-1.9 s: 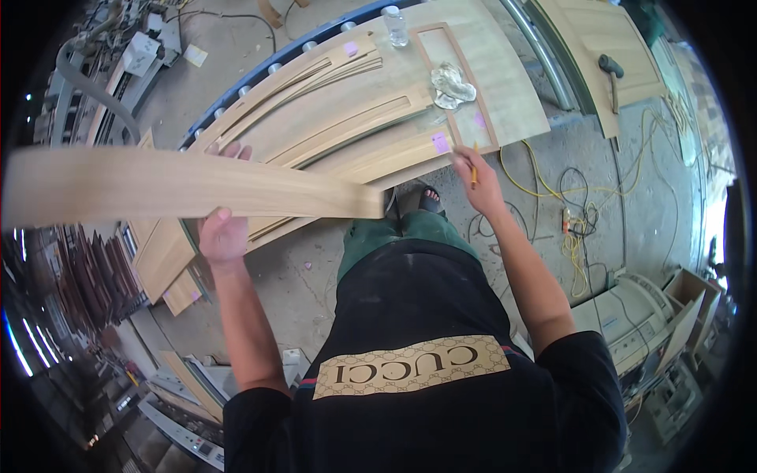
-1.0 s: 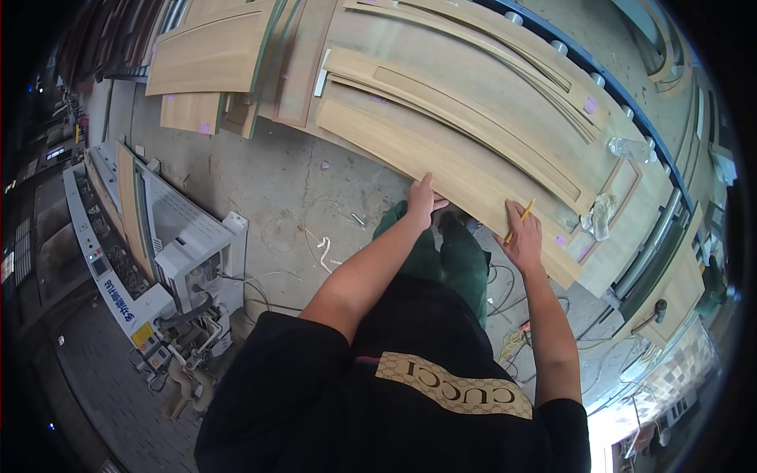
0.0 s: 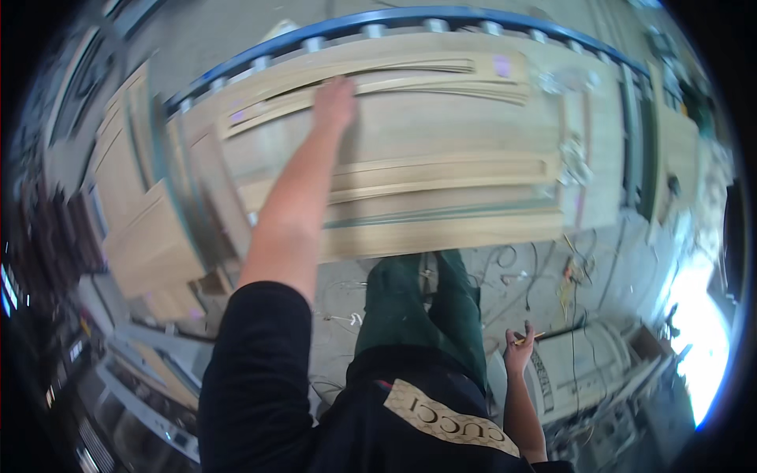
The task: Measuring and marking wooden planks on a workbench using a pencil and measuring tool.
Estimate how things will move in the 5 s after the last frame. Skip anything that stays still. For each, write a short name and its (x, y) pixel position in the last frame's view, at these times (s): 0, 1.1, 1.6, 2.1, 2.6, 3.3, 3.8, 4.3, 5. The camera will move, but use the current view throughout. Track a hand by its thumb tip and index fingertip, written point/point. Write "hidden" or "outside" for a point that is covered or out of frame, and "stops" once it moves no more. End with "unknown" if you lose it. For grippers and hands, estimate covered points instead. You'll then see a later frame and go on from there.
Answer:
slotted wooden template with purple label: (373, 78) (251, 381) (453, 318) (442, 265) (402, 243) (398, 241) (463, 241) (501, 237) (516, 233)
yellow pencil: (526, 339) (524, 294) (556, 328) (530, 286) (518, 238) (553, 252) (572, 261) (562, 257) (558, 256)
left hand: (348, 97)/(348, 87) (237, 378)/(232, 352) (472, 326)/(462, 315) (447, 269)/(452, 260) (284, 257)/(270, 252) (282, 249)/(272, 246) (418, 248)/(411, 218) (494, 252)/(509, 217) (490, 248)/(503, 217)
right hand: (507, 332)/(527, 321) (499, 314)/(503, 287) (519, 340)/(552, 319) (512, 303)/(517, 275) (508, 261)/(498, 226) (503, 251)/(495, 219) (565, 247)/(572, 242) (551, 242)/(557, 240) (547, 243)/(552, 242)

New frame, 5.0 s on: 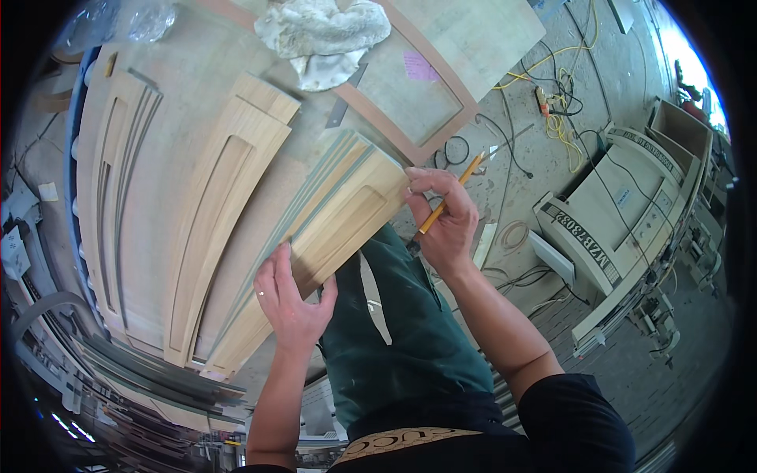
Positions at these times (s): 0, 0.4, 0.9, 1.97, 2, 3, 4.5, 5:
slotted wooden template with purple label: (317, 255) (318, 250) (293, 274) (304, 273) (302, 273) (261, 312) (269, 304) (272, 301)
yellow pencil: (450, 196) (445, 195) (446, 194) (433, 182) (434, 181) (494, 113) (502, 95) (472, 137)
left hand: (323, 277)/(285, 245) (322, 278)/(282, 247) (380, 228)/(341, 174) (385, 215)/(346, 168) (387, 215)/(348, 168) (235, 377)/(200, 372) (229, 375)/(204, 366) (228, 370)/(203, 360)
right hand: (410, 192)/(417, 185) (405, 195)/(413, 186) (405, 193)/(413, 184) (393, 185)/(397, 174) (393, 183)/(397, 172) (460, 103)/(467, 85) (470, 89)/(471, 74) (436, 123)/(442, 106)

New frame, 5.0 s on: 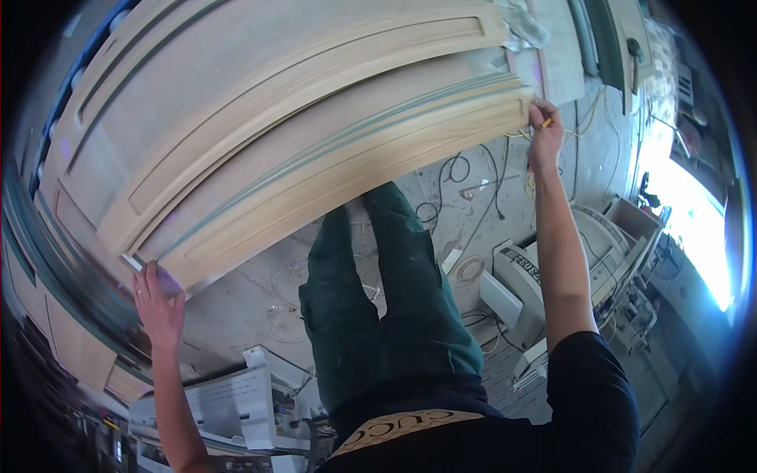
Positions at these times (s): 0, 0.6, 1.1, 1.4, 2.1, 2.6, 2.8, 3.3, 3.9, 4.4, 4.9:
slotted wooden template with purple label: (351, 174) (420, 141) (489, 127) (498, 127) (499, 124) (501, 127) (500, 126) (488, 125) (462, 128) (372, 166) (337, 165)
yellow pencil: (546, 123) (531, 126) (524, 127) (520, 127) (525, 127) (535, 147) (530, 146) (529, 130) (532, 128) (536, 125) (548, 117)
left hand: (175, 294)/(151, 260) (432, 190)/(414, 133) (492, 142)/(496, 89) (486, 139)/(493, 89) (486, 139)/(496, 88) (483, 137)/(495, 87) (484, 137)/(496, 87) (485, 138)/(495, 87) (493, 137)/(500, 89) (509, 140)/(509, 91) (234, 266)/(183, 237)
right hand: (531, 106)/(534, 100) (512, 117)/(516, 113) (508, 115)/(516, 113) (505, 115)/(515, 113) (509, 112)/(517, 113) (516, 131)/(526, 128) (511, 131)/(522, 128) (512, 118)/(520, 113) (511, 118)/(517, 115) (513, 117)/(516, 112) (529, 105)/(531, 104)

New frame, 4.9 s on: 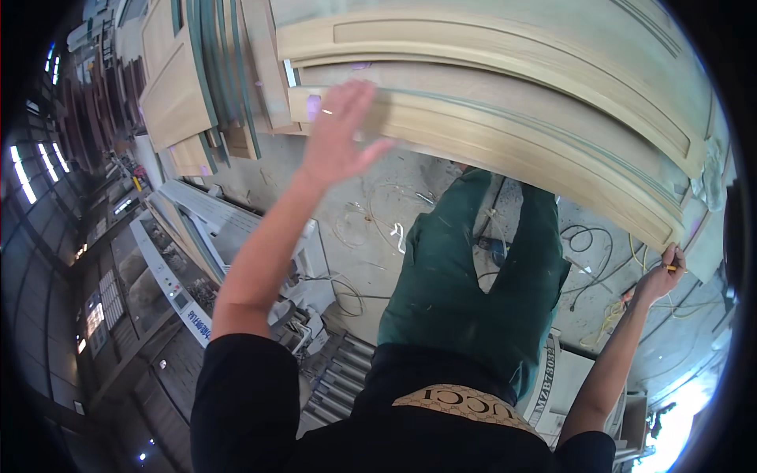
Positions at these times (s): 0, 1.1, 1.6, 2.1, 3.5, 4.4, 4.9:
slotted wooden template with purple label: (512, 149) (481, 142) (481, 138) (482, 146) (447, 132) stops
yellow pencil: (675, 268) (688, 275) (691, 279) (690, 281) (387, 127) stops
left hand: (392, 141)/(376, 86) (333, 126)/(333, 86) (343, 67)/(344, 72) (356, 61)/(354, 81) (361, 67)/(355, 87) stops
right hand: (672, 246)/(673, 247) (685, 256)/(686, 257) (686, 257)/(688, 258) (685, 259)/(688, 260) (372, 117)/(382, 120) stops

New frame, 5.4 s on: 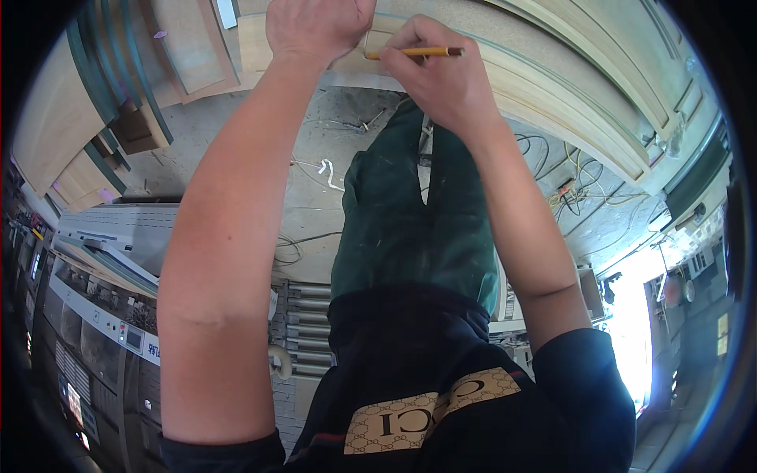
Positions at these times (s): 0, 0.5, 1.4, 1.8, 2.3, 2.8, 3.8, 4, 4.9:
slotted wooden template with purple label: (499, 80) (521, 84) (473, 74) (487, 80) (480, 78) stops
yellow pencil: (414, 52) (413, 33) (517, 92) (409, 88) (399, 82) (402, 85) (516, 118) (481, 104) (529, 107)
right hand: (386, 53)/(398, 52) (385, 36)/(400, 39) (488, 90)/(500, 88) (394, 84)/(383, 71) (382, 75)/(372, 65) (390, 76)/(381, 66) (506, 101)/(499, 96) (466, 91)/(464, 83) (508, 89)/(491, 88)

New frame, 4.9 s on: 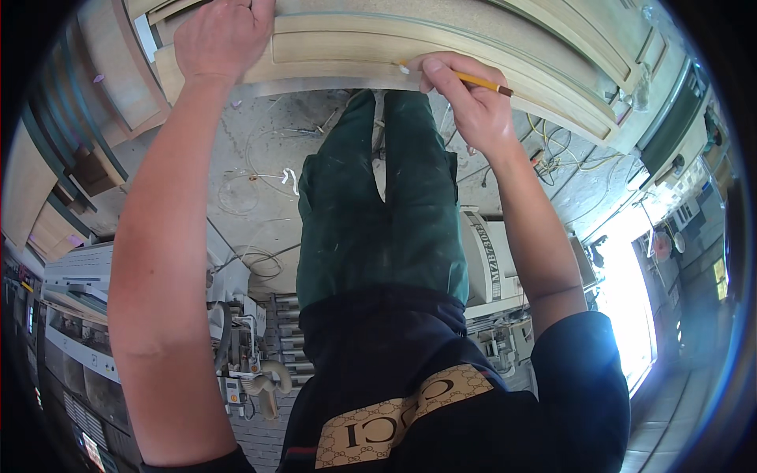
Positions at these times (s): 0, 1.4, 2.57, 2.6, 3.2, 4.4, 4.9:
slotted wooden template with purple label: (407, 59) (415, 66) (426, 62) (426, 62) (423, 63) (441, 66) (458, 72)
yellow pencil: (461, 77) (517, 83) (503, 64) (507, 63) (493, 24) (480, 26) (555, 99)
left hand: outside/(245, 16) outside/(244, 18) outside/(229, 22) outside/(228, 22) outside/(232, 18) (426, 3)/outside (433, 2)/(416, 2)
right hand: (433, 62)/(416, 65) (472, 95)/(499, 64) (465, 88)/(488, 52) (467, 84)/(491, 50) (465, 18)/(482, 9) (458, 18)/(476, 11) (533, 67)/(512, 52)

